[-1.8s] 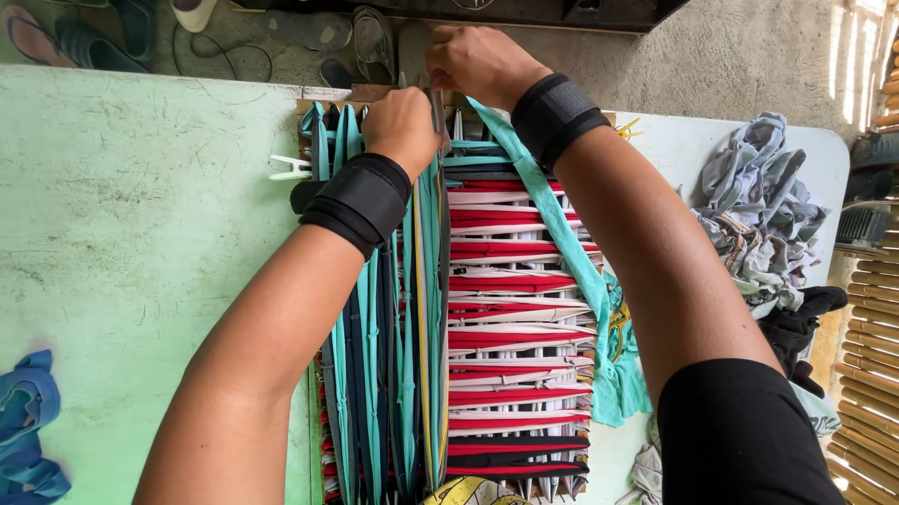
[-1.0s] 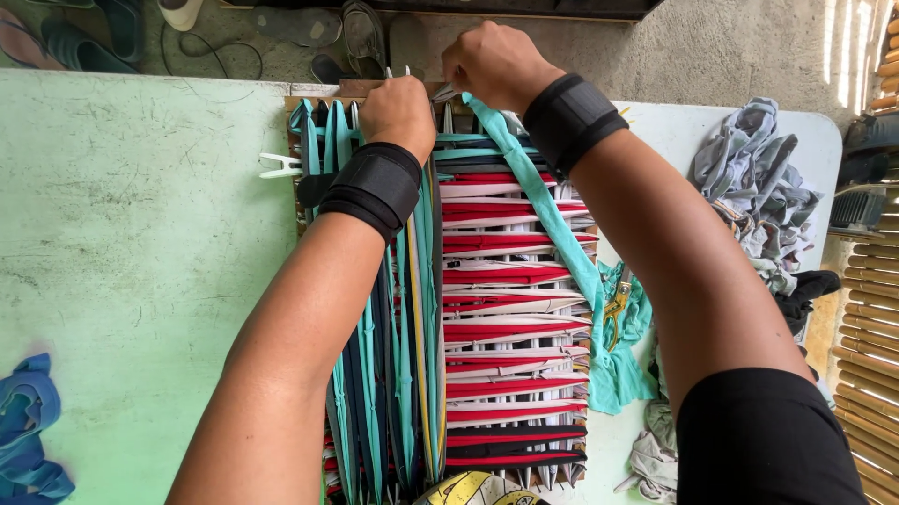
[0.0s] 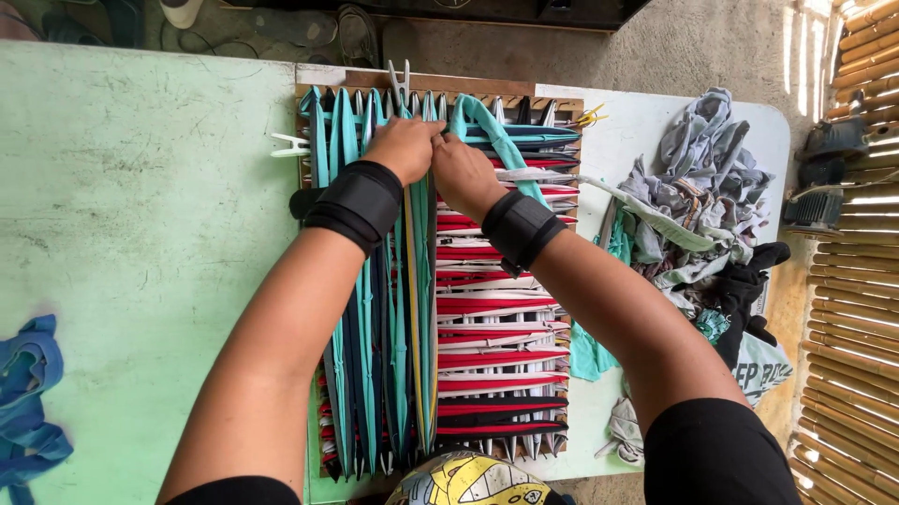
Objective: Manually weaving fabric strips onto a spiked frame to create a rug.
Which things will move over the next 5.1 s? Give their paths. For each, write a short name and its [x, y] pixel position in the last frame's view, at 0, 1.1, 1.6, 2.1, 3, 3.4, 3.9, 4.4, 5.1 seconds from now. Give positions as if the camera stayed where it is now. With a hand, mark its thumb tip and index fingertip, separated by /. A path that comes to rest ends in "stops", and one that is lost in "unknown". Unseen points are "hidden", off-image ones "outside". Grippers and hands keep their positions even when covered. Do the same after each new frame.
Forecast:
long teal fabric strip: [503, 147] [547, 220] [547, 220] [546, 213] [388, 277] [434, 286] [453, 339] [468, 304] [459, 352]
long light grey fabric strip: [604, 189] [479, 157] [479, 157] [627, 211] [518, 327] [503, 338] [440, 355] [418, 349] [464, 493]
grey clothespin: [400, 87] [432, 86] [433, 85] [433, 85] hidden hidden hidden hidden hidden
left hand: [426, 140]/[442, 123] [425, 162]/[436, 127] [425, 158]/[438, 125] [435, 188]/[443, 134] [383, 266]/[387, 265] [451, 335]/[447, 332] [458, 390]/[464, 400] [438, 391]/[450, 398] [413, 440]/[424, 439]
right hand: [440, 160]/[436, 143] [432, 44]/[445, 32] [473, 64]/[490, 71] [512, 164]/[522, 157] [628, 340]/[628, 332] [574, 403]/[579, 389] [532, 388]/[523, 360] [482, 355]/[471, 355] [480, 463]/[472, 472]

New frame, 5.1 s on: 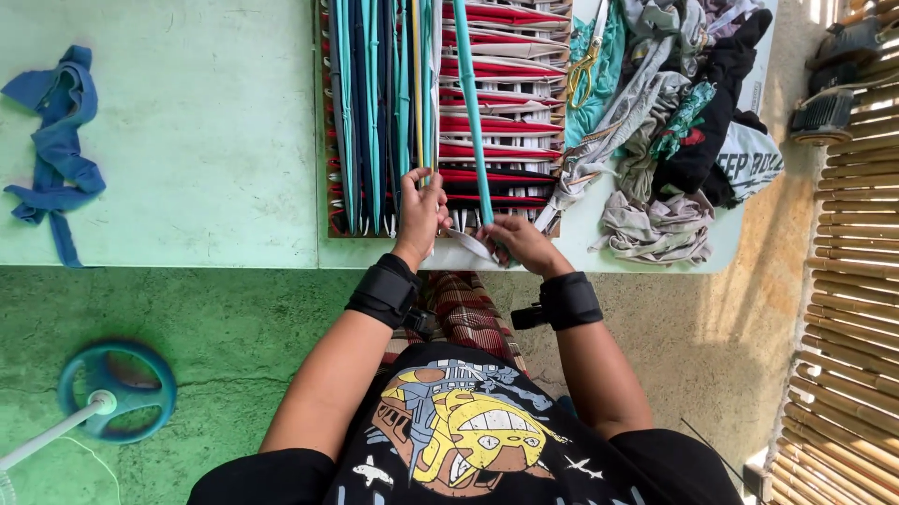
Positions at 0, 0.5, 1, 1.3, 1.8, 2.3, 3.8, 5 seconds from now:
long teal fabric strip: [473, 119] [494, 120] [477, 131] [456, 146] [450, 148] [468, 146] [457, 144] [447, 134]
long light grey fabric strip: [471, 244] [450, 194] [452, 222] [514, 234] [532, 225] stops
left hand: [426, 175]/[437, 178] [445, 197]/[453, 207] [458, 248]/[463, 258] [462, 232]/[465, 248] [460, 245]/[457, 257] [470, 266]/[464, 262] [455, 220]/[468, 219] [448, 211]/[449, 211]
right hand: [487, 227]/[480, 240] [517, 208]/[514, 204] [488, 213]/[489, 202] [468, 269]/[473, 268] [461, 234]/[466, 232] [484, 226]/[484, 225] [454, 252]/[460, 254] [457, 248]/[458, 249]

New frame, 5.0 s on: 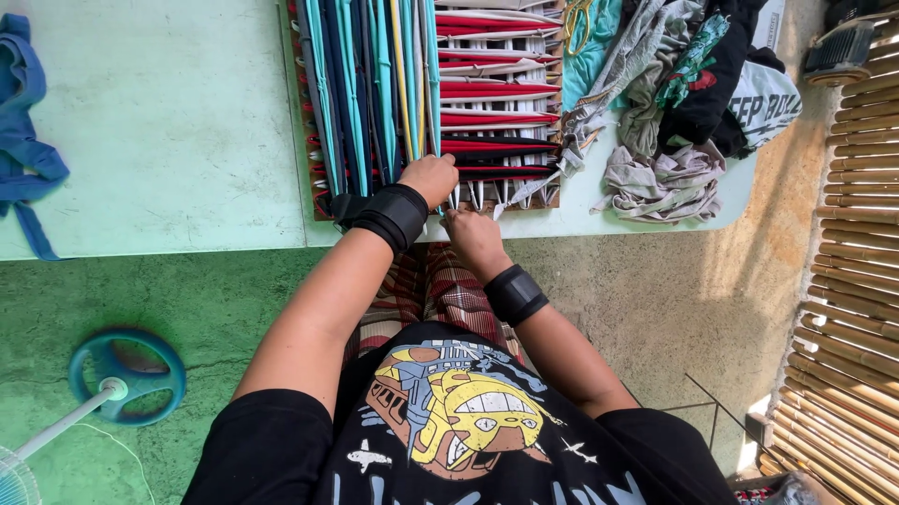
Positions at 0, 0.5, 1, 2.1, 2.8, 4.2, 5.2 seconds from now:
wooden spiked loom frame with woven strips: [427, 73] [427, 73] [427, 73] [427, 73] [427, 73] [427, 73] [445, 15]
long teal fabric strip: [434, 98] [436, 80] [437, 84] [425, 102] [422, 114] outside [507, 31]
long light grey fabric strip: [527, 192] [534, 187] [538, 193] [525, 194] [522, 198] outside outside
white clothespin: hidden hidden hidden [414, 242] [438, 234] [436, 138] [436, 138]
left hand: [439, 183]/[441, 183] [438, 186]/[439, 182] [444, 192]/[444, 188] [440, 180]/[439, 174] [441, 183]/[440, 179] [496, 94]/[492, 82] [444, 129]/[424, 83]
right hand: [450, 223]/[452, 224] [452, 217]/[452, 217] [458, 217]/[464, 218] [404, 243]/[433, 242] [431, 236]/[456, 239] [852, 17]/outside [542, 128]/[554, 127]

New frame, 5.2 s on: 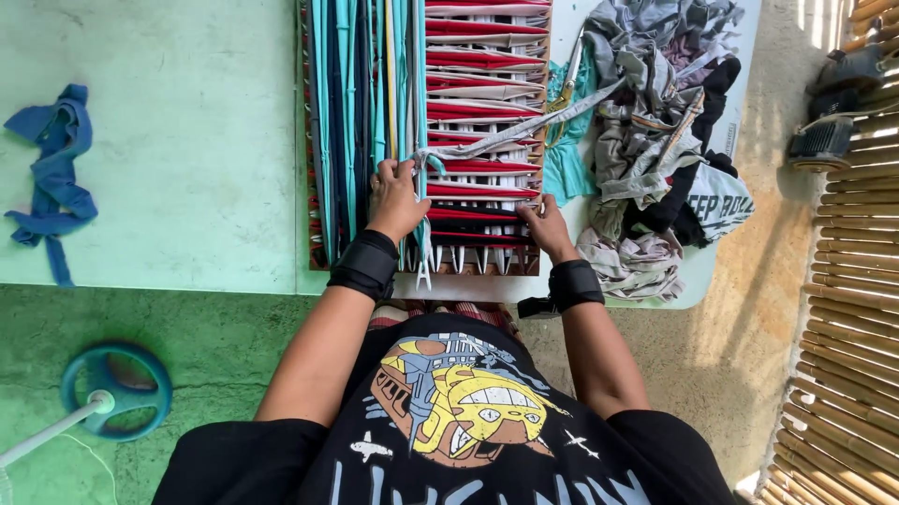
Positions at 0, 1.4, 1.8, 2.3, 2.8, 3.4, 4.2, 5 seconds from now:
wooden spiked loom frame with woven strips: [426, 112] [299, 127] [309, 122] [304, 109] [291, 119] [296, 126] stops
long teal fabric strip: [426, 175] [300, 183] stops
gold-handled scissors: [566, 91] [566, 91] [566, 91] [566, 91] [566, 91] [566, 91] [566, 91] [580, 155]
crumpled teal fabric piece: hidden [433, 167] [477, 160] [502, 208] [493, 205] [489, 210] [484, 217] [484, 217]
flat teal fabric scrap: [567, 154] [567, 154] [567, 154] [567, 154] [567, 154] [567, 154] [543, 183] [558, 178]
left hand: [423, 205]/[407, 164] [411, 211]/[412, 204] [428, 198]/[427, 199] [446, 151]/[444, 147] [424, 187]/[422, 185] [438, 187]/[445, 187] [430, 169]/[426, 156] [445, 165]/[436, 157]
right hand: [520, 205]/[534, 203] [427, 250]/[408, 224] [474, 216]/[494, 182] [516, 248]/[531, 256] [512, 238]/[531, 207] [515, 198]/[514, 191] [537, 164]/[542, 157] [567, 181]/[575, 163]

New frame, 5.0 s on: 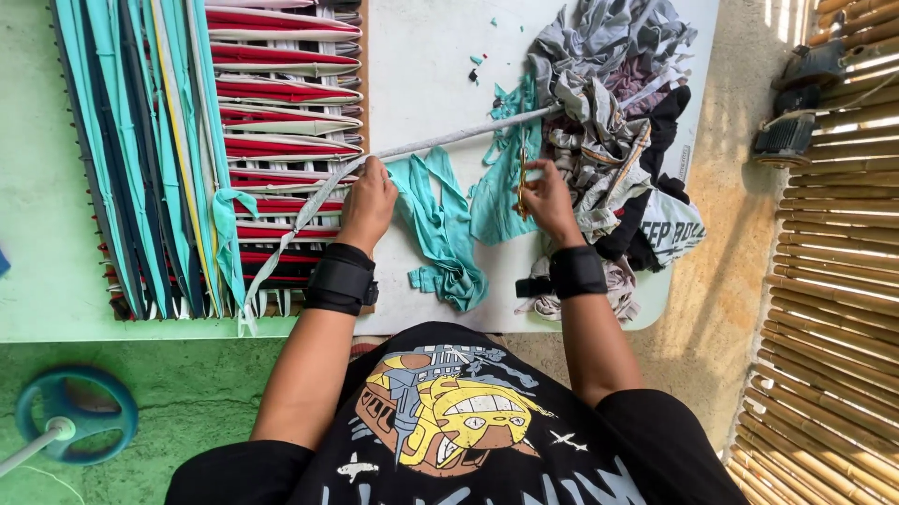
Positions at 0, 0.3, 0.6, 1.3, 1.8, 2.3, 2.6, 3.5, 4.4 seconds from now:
gold-handled scissors: [523, 171] [515, 223] [507, 260] [470, 304] [465, 307] [452, 285] [469, 265] [496, 247] [523, 222]
crumpled teal fabric piece: [441, 227] [441, 227] [434, 237] [445, 236] [456, 251] [454, 256] [458, 245] [458, 227] [456, 227]
left hand: [391, 179]/[381, 172] [395, 191]/[374, 173] [390, 195]/[376, 160] [401, 206]/[412, 163] [423, 236]/[441, 198] [426, 236]/[446, 207] [433, 213]/[449, 199] [454, 190]/[453, 189] [475, 177]/[475, 175]
right hand: [522, 188]/[530, 167] [526, 244]/[532, 216] [510, 267]/[521, 234] [505, 315]/[493, 265] [502, 315]/[480, 266] [484, 296]/[466, 255] [487, 277]/[475, 240] [483, 276]/[489, 226] [499, 259]/[509, 219]

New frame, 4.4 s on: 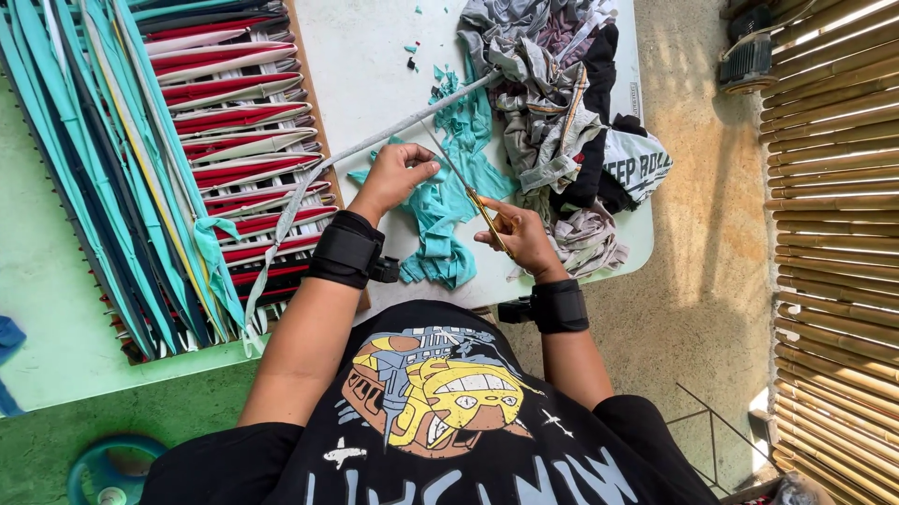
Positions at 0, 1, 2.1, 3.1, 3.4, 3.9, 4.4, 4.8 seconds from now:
gold-handled scissors: [472, 195] [446, 187] [463, 163] [440, 133] [449, 182] [442, 190] [448, 193] [452, 192]
left hand: [435, 167]/[436, 165] [414, 158]/[414, 158] [425, 162]/[427, 155] [419, 160]/[422, 155] [402, 152]/[404, 150] [410, 156]/[410, 158] [414, 155]/[417, 154] [421, 156]/[424, 158]
right hand: [475, 240]/[477, 200] [444, 239]/[452, 189] [450, 216]/[469, 173] [433, 184]/[447, 134] [444, 231]/[458, 181] [435, 240]/[453, 192] [443, 234]/[457, 195] [446, 232]/[461, 197]

